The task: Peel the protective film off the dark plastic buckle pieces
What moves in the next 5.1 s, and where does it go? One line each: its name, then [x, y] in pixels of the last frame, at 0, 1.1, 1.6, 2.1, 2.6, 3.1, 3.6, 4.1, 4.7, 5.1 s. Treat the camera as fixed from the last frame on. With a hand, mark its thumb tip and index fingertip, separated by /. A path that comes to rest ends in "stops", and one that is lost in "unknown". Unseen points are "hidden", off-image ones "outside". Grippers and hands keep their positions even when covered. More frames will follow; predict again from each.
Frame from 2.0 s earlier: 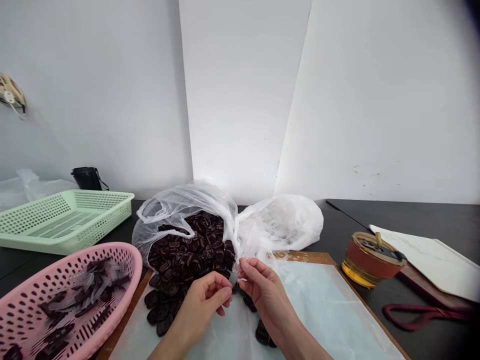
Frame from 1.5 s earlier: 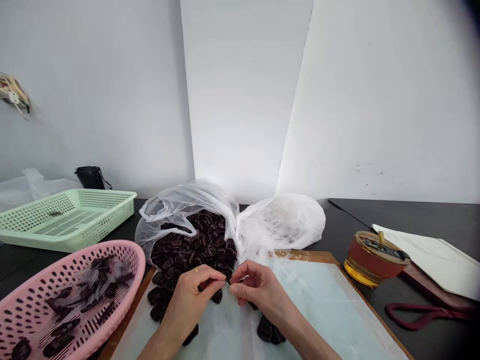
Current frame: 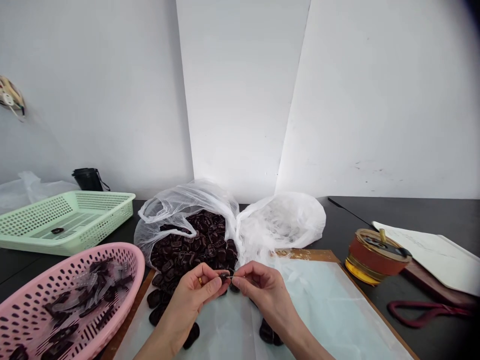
dark plastic buckle: [223, 275] [222, 283] [225, 285] [224, 283] [227, 291] [226, 283] [230, 287] [231, 290] [234, 289] [234, 284]
clear plastic strip: [230, 277] [228, 287] [229, 290] [231, 287] [232, 284] hidden hidden hidden [236, 280] [236, 285]
left hand: [225, 277]/[217, 282] [229, 292]/[222, 277] [231, 292]/[227, 276] [228, 287]/[228, 277] [231, 290]/[230, 284] [228, 288]/[227, 277] [232, 296]/[229, 281] [235, 300]/[231, 284] [235, 291]/[232, 283] [230, 282]/[224, 275]
right hand: [232, 277]/[236, 282] [228, 291]/[232, 283] [230, 294]/[226, 280] [227, 293]/[228, 289] [237, 274]/[237, 280] [235, 278]/[230, 275] [229, 286]/[234, 286] [230, 291]/[237, 280] [233, 288]/[238, 276] [231, 296]/[230, 275]

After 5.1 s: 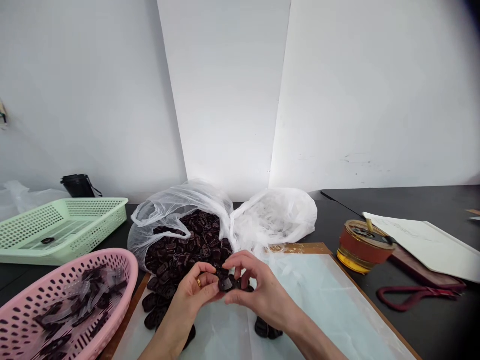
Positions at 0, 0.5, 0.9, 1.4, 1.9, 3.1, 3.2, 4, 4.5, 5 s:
dark plastic buckle: [227, 283] [231, 282] [187, 250] hidden hidden hidden hidden hidden hidden hidden
clear plastic strip: [229, 283] [218, 280] [197, 248] hidden hidden hidden hidden hidden hidden hidden
left hand: [223, 281]/[218, 274] [213, 269]/[211, 272] [179, 254]/[182, 262] [194, 258]/[195, 268] [224, 283]/[226, 281] [216, 273]/[214, 275] [216, 275]/[213, 275] [216, 274]/[213, 279] [220, 281]/[217, 275] [221, 286]/[216, 267]
right hand: [224, 295]/[223, 274] [233, 290]/[226, 280] [252, 255]/[249, 257] [249, 264]/[230, 259] [230, 266]/[231, 269] [228, 273]/[226, 272] [228, 275]/[228, 272] [228, 277]/[231, 274] [226, 278]/[229, 277] [221, 283]/[215, 274]

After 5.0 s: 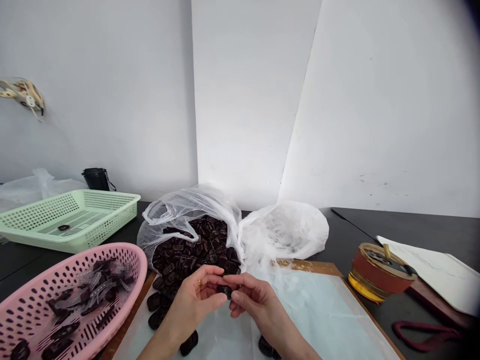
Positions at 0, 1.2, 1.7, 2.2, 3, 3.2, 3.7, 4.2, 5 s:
dark plastic buckle: [224, 291] [228, 296] [228, 294] [231, 300] [229, 295] [231, 293] [232, 289] [233, 292] [116, 248]
clear plastic strip: hidden hidden [231, 293] [231, 299] [230, 294] [231, 295] [237, 286] [221, 285] [127, 240]
left hand: [228, 294]/[224, 274] [232, 296]/[225, 282] [231, 297]/[224, 279] [236, 307]/[233, 289] [234, 302]/[235, 287] [230, 289]/[230, 278] [227, 285]/[222, 278] [217, 273]/[210, 278] [126, 244]/[147, 248]
right hand: [230, 291]/[223, 281] [236, 279]/[235, 288] [233, 291]/[237, 281] [233, 302]/[237, 284] [232, 292]/[239, 279] [233, 291]/[239, 278] [233, 296]/[229, 281] [234, 299]/[226, 285] [281, 277]/[271, 276]

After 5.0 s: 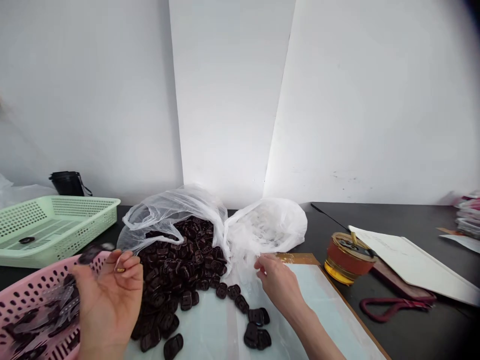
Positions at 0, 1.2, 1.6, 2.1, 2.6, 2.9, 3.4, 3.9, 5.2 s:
dark plastic buckle: hidden hidden [199, 305] [193, 298] [57, 234] stops
dark plastic buckle: hidden hidden hidden hidden hidden hidden [197, 284] [207, 285] [211, 283]
clear plastic strip: hidden [217, 288] [225, 286] [226, 280] [225, 281] [223, 280] [224, 280] [219, 284] [217, 293]
left hand: [100, 251]/[126, 254] [212, 286]/[213, 289] [221, 302]/[224, 294] [195, 297]/[201, 295] [201, 297]/[203, 286] [212, 290]/[210, 282] [198, 269]/[205, 270] [210, 285]/[210, 277] [211, 282]/[210, 268]
right hand: [265, 271]/[256, 271] [225, 290]/[226, 295] [232, 278]/[225, 280] [229, 273]/[231, 269] [228, 274]/[228, 271] [225, 278]/[227, 273] [227, 277]/[229, 270] [221, 282]/[223, 282] [219, 286]/[220, 290]

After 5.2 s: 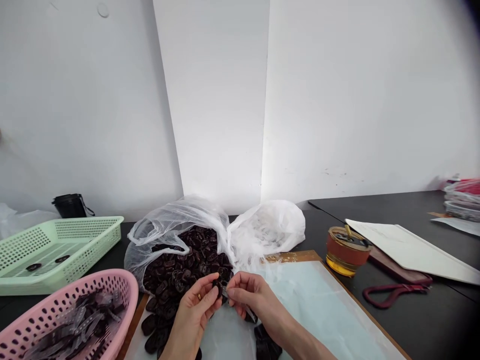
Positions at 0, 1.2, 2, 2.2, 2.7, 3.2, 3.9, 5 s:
dark plastic buckle: [219, 289] [222, 296] [222, 298] [222, 296] [221, 302] [219, 298] [220, 292] [222, 301]
clear plastic strip: [226, 298] [225, 294] [226, 284] [226, 288] hidden hidden hidden [225, 292]
left hand: [220, 288]/[217, 275] [221, 289]/[224, 282] [223, 292]/[223, 285] [222, 292]/[224, 285] [222, 296]/[223, 292] [220, 294]/[223, 287] [221, 290]/[218, 288] [221, 298]/[220, 296]
right hand: [227, 291]/[229, 294] [223, 294]/[227, 298] [224, 297]/[229, 292] [224, 296]/[229, 292] [223, 303]/[226, 294] [219, 301]/[218, 297] [223, 290]/[225, 295] [227, 280]/[230, 289]

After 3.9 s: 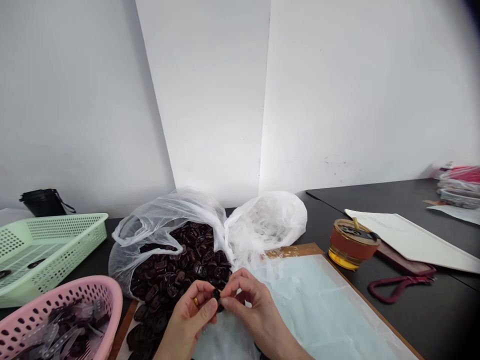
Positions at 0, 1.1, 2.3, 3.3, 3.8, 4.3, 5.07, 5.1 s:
dark plastic buckle: [217, 299] [220, 311] [225, 312] [226, 306] [227, 303] hidden hidden hidden
clear plastic strip: hidden [224, 301] [229, 306] [236, 308] [239, 309] hidden hidden hidden
clear plastic strip: hidden hidden hidden hidden hidden [237, 293] [217, 307] [217, 306]
left hand: [219, 298]/[215, 293] [220, 310]/[217, 303] [228, 324]/[226, 305] [215, 298]/[207, 296] [215, 294]/[217, 302] unknown
right hand: [221, 297]/[224, 302] [226, 288]/[230, 296] [228, 313]/[229, 291] [226, 316]/[219, 305] [226, 312]/[221, 301] [254, 293]/[236, 295] [221, 308]/[215, 308] [222, 307]/[215, 309]

